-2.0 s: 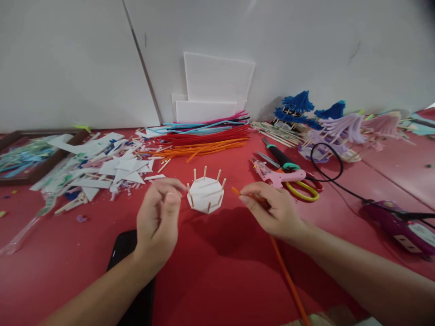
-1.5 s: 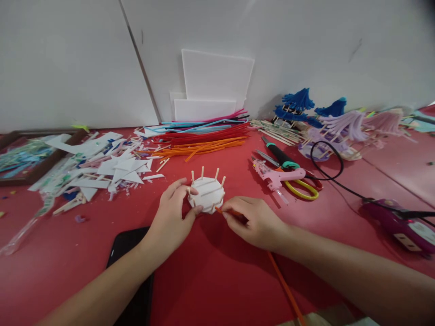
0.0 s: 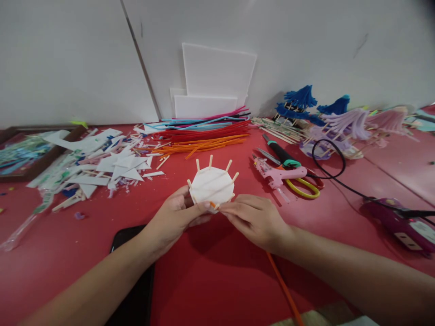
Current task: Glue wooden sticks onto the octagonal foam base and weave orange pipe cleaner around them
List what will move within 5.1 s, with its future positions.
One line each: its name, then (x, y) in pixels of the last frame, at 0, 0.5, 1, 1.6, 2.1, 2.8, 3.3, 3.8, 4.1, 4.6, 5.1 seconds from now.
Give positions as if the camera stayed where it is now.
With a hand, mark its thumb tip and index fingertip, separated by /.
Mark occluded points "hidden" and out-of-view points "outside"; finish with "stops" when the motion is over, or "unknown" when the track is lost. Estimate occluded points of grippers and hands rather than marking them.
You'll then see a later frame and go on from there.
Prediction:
white octagonal foam base with wooden sticks: (212, 187) (203, 183) (204, 183) (202, 181) (200, 178) (211, 189) (208, 188) (207, 185) (208, 190) (210, 191) (205, 183)
orange pipe cleaner: (271, 258) (271, 261) (256, 283) (263, 286) (255, 254) (274, 269) (277, 264) (271, 256) (279, 266) (285, 267) (217, 211)
left hand: (213, 201)/(208, 190) (208, 198)/(200, 191) (209, 199)/(199, 191) (207, 197)/(198, 191) (207, 193)/(201, 188) (212, 200)/(205, 194) (214, 203)/(211, 194) (216, 204)/(213, 196) (214, 200)/(210, 195) (216, 202)/(212, 194) (210, 199)/(205, 195)
right hand: (227, 213)/(218, 212) (228, 213)/(221, 209) (212, 248)/(209, 239) (217, 247)/(219, 251) (221, 218)/(218, 215) (234, 210)/(232, 216) (233, 209)/(228, 208) (234, 204)/(238, 215) (235, 220)/(230, 225) (230, 216)/(236, 228) (226, 219)/(229, 227)

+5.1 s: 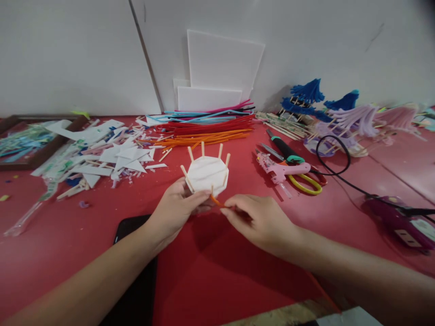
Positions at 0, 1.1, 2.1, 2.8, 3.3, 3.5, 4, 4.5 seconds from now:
orange pipe cleaner: (219, 204) (268, 246) (266, 249) (254, 259) (258, 258) (254, 261) (257, 259) (250, 259)
left hand: (212, 192)/(208, 187) (213, 194)/(203, 177) (213, 201)/(208, 187) (212, 201)/(209, 187) (214, 199)/(208, 189) (214, 204)/(211, 189) (214, 202)/(210, 189) (218, 201)/(212, 189)
right hand: (228, 211)/(231, 219) (218, 215)/(221, 227) (217, 209)/(225, 210) (219, 213)/(225, 215) (220, 208)/(232, 213) (219, 212)/(231, 213) (218, 209)/(230, 212) (221, 209)/(232, 213)

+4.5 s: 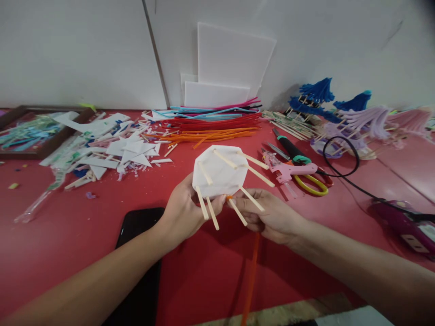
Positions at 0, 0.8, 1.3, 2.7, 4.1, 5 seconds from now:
orange pipe cleaner: (256, 254) (252, 247) (257, 241) (261, 241) (264, 239) (282, 231)
left hand: (224, 196)/(218, 185) (223, 191)/(222, 178) (226, 193)/(227, 188) (228, 189)/(223, 187) (223, 189)/(222, 181) (220, 188)/(214, 187)
right hand: (227, 204)/(237, 209) (234, 198)/(229, 200) (236, 202)/(227, 201) (233, 198)/(221, 195) (230, 195)/(219, 192) (241, 188)/(236, 188)

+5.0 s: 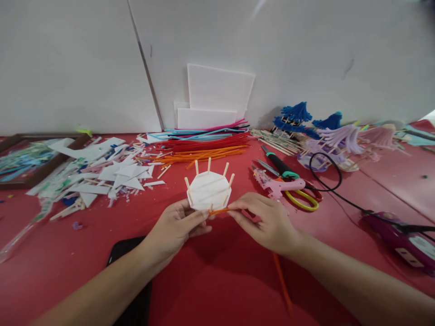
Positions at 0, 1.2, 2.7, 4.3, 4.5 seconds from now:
white octagonal foam base with wooden sticks: (209, 192) (201, 184) (197, 182) stops
orange pipe cleaner: (276, 258) (206, 267) (225, 262) stops
pink hot glue gun: (278, 186) (278, 186) (258, 223) hidden (265, 198)
left hand: (213, 213)/(208, 211) (206, 206)/(199, 205) (204, 201)/(199, 200) stops
right hand: (234, 212)/(229, 212) (249, 210)/(235, 206) (258, 220)/(254, 218) unknown

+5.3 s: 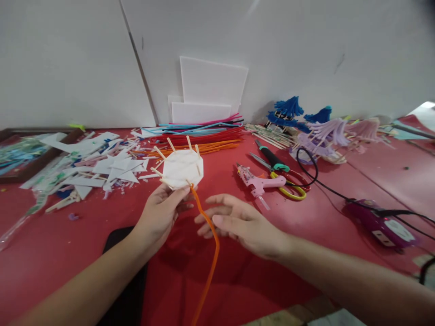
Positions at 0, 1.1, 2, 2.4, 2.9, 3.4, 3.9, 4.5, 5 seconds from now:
white octagonal foam base with wooden sticks: (183, 168) (207, 188) (208, 188) stops
orange pipe cleaner: (216, 253) (221, 209) (258, 237) (253, 237) (249, 237) (245, 239) (245, 240) stops
left hand: (193, 186)/(187, 186) (211, 209)/(212, 197) (207, 209)/(211, 202) (205, 206)/(207, 201) (202, 196)/(201, 198) (206, 205)/(208, 196) (206, 205)/(209, 197) (207, 206)/(209, 198) (209, 207)/(209, 197)
right hand: (215, 217)/(209, 206) (230, 203)/(228, 206) (224, 205)/(238, 197) (220, 207)/(223, 212) (221, 202)/(228, 211) (216, 204)/(224, 214) (217, 202)/(223, 212) (215, 206)/(224, 213) (215, 206)/(224, 215)

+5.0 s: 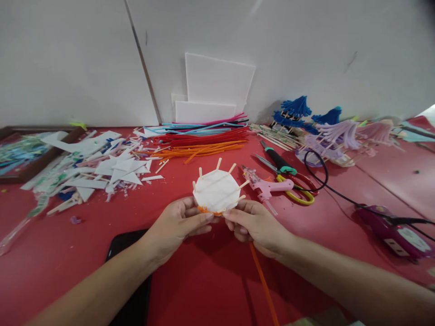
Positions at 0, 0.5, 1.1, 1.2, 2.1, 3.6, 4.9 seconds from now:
white octagonal foam base with wooden sticks: (217, 191) (219, 191) (199, 178) (198, 177) (208, 179) (218, 186) (216, 189)
orange pipe cleaner: (254, 252) (260, 249) (257, 227) (251, 226) (224, 220) (257, 258) (255, 263)
left hand: (216, 213)/(215, 201) (215, 212)/(219, 209) (201, 198)/(203, 197) (202, 197)/(203, 196) (206, 211)/(204, 218) (209, 215)/(206, 229) (217, 219)/(223, 212)
right hand: (222, 212)/(231, 221) (225, 211)/(228, 214) (233, 200)/(233, 202) (235, 200)/(236, 206) (223, 225)/(222, 222) (223, 209)/(231, 220) (223, 212)/(242, 221)

